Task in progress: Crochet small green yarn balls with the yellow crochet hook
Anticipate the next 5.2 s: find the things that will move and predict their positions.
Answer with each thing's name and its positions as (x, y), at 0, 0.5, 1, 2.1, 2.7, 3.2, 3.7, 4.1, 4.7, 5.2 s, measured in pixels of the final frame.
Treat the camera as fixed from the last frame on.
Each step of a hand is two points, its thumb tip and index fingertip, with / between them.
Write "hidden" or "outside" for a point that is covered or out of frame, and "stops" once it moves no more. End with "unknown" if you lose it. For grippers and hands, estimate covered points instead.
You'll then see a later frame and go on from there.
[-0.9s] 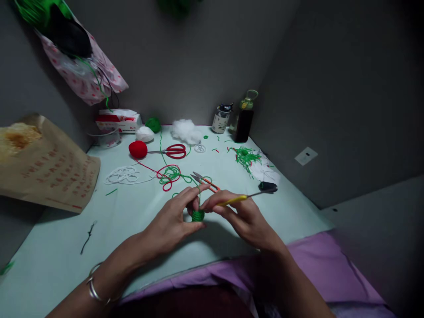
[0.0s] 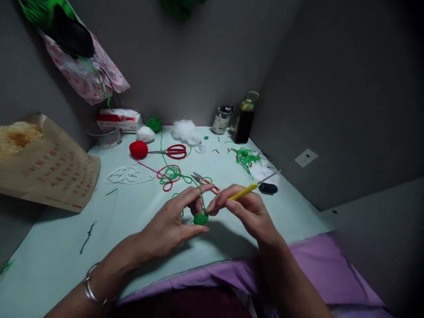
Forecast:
yellow crochet hook: (243, 192) (240, 204) (253, 245) (251, 249) (260, 205) (249, 198) (253, 212) (260, 208) (248, 207) (246, 194)
small green crocheted ball: (201, 218) (200, 220) (205, 206) (204, 211) (200, 216) (203, 217) (209, 212) (201, 209) (206, 211) (204, 213)
left hand: (210, 225)/(212, 211) (206, 225)/(217, 201) (206, 202)/(207, 178) (207, 209)/(212, 181) (204, 224)/(213, 183) (207, 219)/(214, 188) (211, 210)/(213, 185) (203, 204)/(216, 187) (213, 220)/(214, 185) (215, 221)/(211, 187)
right hand: (225, 202)/(216, 206) (217, 215)/(207, 217) (220, 219)/(212, 215) (221, 221)/(210, 215) (237, 209)/(230, 207) (231, 205)/(224, 207) (222, 208)/(216, 200) (233, 203)/(227, 201) (222, 205)/(216, 204) (231, 199)/(223, 202)

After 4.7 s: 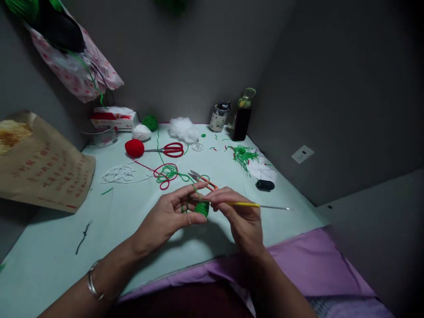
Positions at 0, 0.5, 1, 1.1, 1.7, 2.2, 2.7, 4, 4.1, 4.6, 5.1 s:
yellow crochet hook: (244, 204) (241, 191) (250, 204) (249, 206) (233, 250) (256, 198) (255, 203) (258, 200) (255, 197) (236, 196) (232, 202)
left hand: (209, 217)/(210, 183) (211, 218)/(207, 184) (210, 221)/(207, 187) (209, 220)/(207, 186) (203, 206)/(203, 178) (209, 214)/(207, 184) (207, 215)/(206, 183) (205, 216)/(212, 189) (207, 217)/(213, 191) (203, 197)/(207, 178) (206, 207)/(208, 179)
right hand: (218, 202)/(211, 202) (227, 196)/(218, 199) (224, 207)/(215, 209) (221, 211)/(211, 212) (214, 215)/(202, 211) (230, 200)/(222, 199) (228, 206)/(219, 206) (237, 203)/(229, 202) (237, 200)/(230, 202) (214, 196)/(207, 195) (210, 200)/(205, 198)

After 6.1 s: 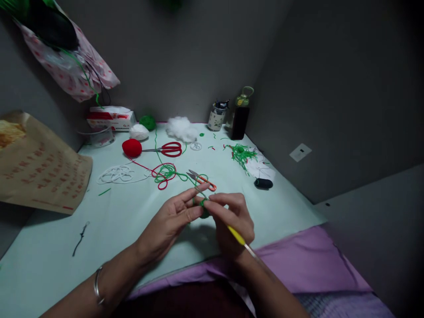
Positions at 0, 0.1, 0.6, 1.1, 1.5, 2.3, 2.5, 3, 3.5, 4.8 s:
yellow crochet hook: (236, 235) (242, 223) (251, 193) (240, 196) (242, 192) (226, 250) (255, 222) (230, 235) (239, 211) (232, 257)
small green crocheted ball: (204, 208) (205, 208) (200, 208) (198, 207) (195, 207) (203, 207) (196, 206) (204, 212) (204, 214) (208, 207)
left hand: (207, 205)/(210, 183) (206, 205)/(212, 183) (201, 206)/(209, 185) (206, 213)/(203, 178) (206, 214)/(204, 182) (204, 205)/(209, 184) (203, 209)/(207, 182) (205, 206)/(207, 180) (208, 218)/(210, 186) (205, 207)/(206, 181)
right hand: (211, 208)/(204, 203) (215, 205)/(207, 202) (232, 195)/(228, 196) (220, 198)/(214, 197) (223, 197)/(216, 198) (208, 218)/(197, 213) (223, 210)/(215, 205) (212, 211)/(203, 204) (214, 206)/(209, 204) (215, 224)/(202, 221)

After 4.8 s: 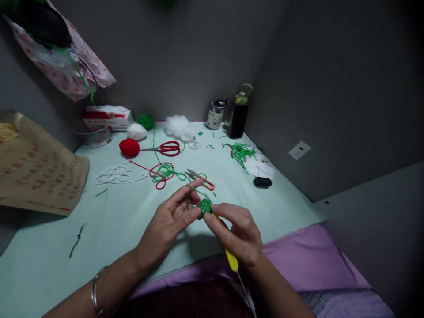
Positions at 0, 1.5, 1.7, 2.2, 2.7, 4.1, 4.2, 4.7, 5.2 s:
yellow crochet hook: (231, 257) (242, 198) (243, 196) (239, 191) (242, 201) (251, 236) (255, 225) (245, 209) (242, 209)
small green crocheted ball: (205, 207) (198, 210) (191, 211) (194, 209) (201, 212) (200, 211) (194, 209) (197, 211) (196, 208)
left hand: (203, 207)/(203, 180) (197, 197)/(198, 175) (193, 194)/(197, 175) (194, 194)/(202, 177) (207, 220)/(200, 173) (199, 204)/(206, 182) (195, 201)/(205, 182) (199, 197)/(211, 188) (198, 199)/(202, 180)
right hand: (213, 224)/(200, 221) (222, 197)/(215, 195) (224, 196)/(216, 196) (226, 193)/(220, 196) (220, 201)/(214, 201) (218, 217)/(211, 211) (222, 212)/(216, 208) (220, 206)/(213, 206) (216, 204)/(209, 201)

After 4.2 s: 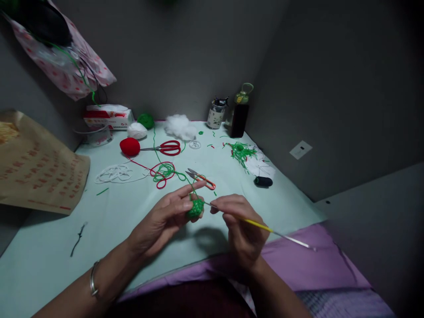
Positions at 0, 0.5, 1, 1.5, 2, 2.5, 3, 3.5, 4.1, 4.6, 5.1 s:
yellow crochet hook: (256, 224) (246, 209) (243, 209) (232, 207) (233, 195) (232, 195) (233, 194) (227, 208) (227, 200) (233, 206) (247, 205)
left hand: (196, 200)/(206, 181) (200, 196)/(212, 188) (199, 198)/(203, 180) (207, 214)/(193, 169) (203, 200)/(196, 171) (204, 204)/(196, 172) (201, 204)/(195, 169) (203, 208)/(203, 179) (203, 204)/(196, 170) (204, 209)/(190, 170) (195, 194)/(195, 173)
right hand: (223, 212)/(217, 207) (221, 205)/(214, 205) (217, 203)/(210, 201) (207, 202)/(199, 201) (211, 194)/(203, 196) (215, 193)/(209, 194) (213, 195)/(206, 190) (200, 204)/(193, 202) (206, 197)/(201, 193) (209, 201)/(200, 197) (224, 200)/(216, 195)

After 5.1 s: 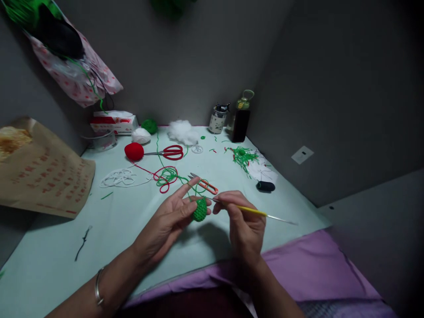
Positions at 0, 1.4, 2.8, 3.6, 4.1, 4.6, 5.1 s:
yellow crochet hook: (251, 210) (243, 209) (253, 202) (217, 234) (237, 210) (239, 202) (247, 198)
small green crocheted ball: (199, 209) (199, 214) (200, 220) (198, 223) (199, 229) (194, 227) (193, 232)
left hand: (200, 199)/(199, 178) (206, 205)/(203, 179) (206, 205)/(205, 181) (207, 205)/(200, 178) (209, 208)/(204, 180) (206, 204)/(202, 181) (208, 210)/(209, 185)
right hand: (228, 205)/(220, 200) (219, 203)/(210, 202) (228, 200)/(220, 200) (209, 209)/(198, 204) (211, 206)/(202, 203) (217, 200)/(208, 198) (225, 198)/(218, 199)

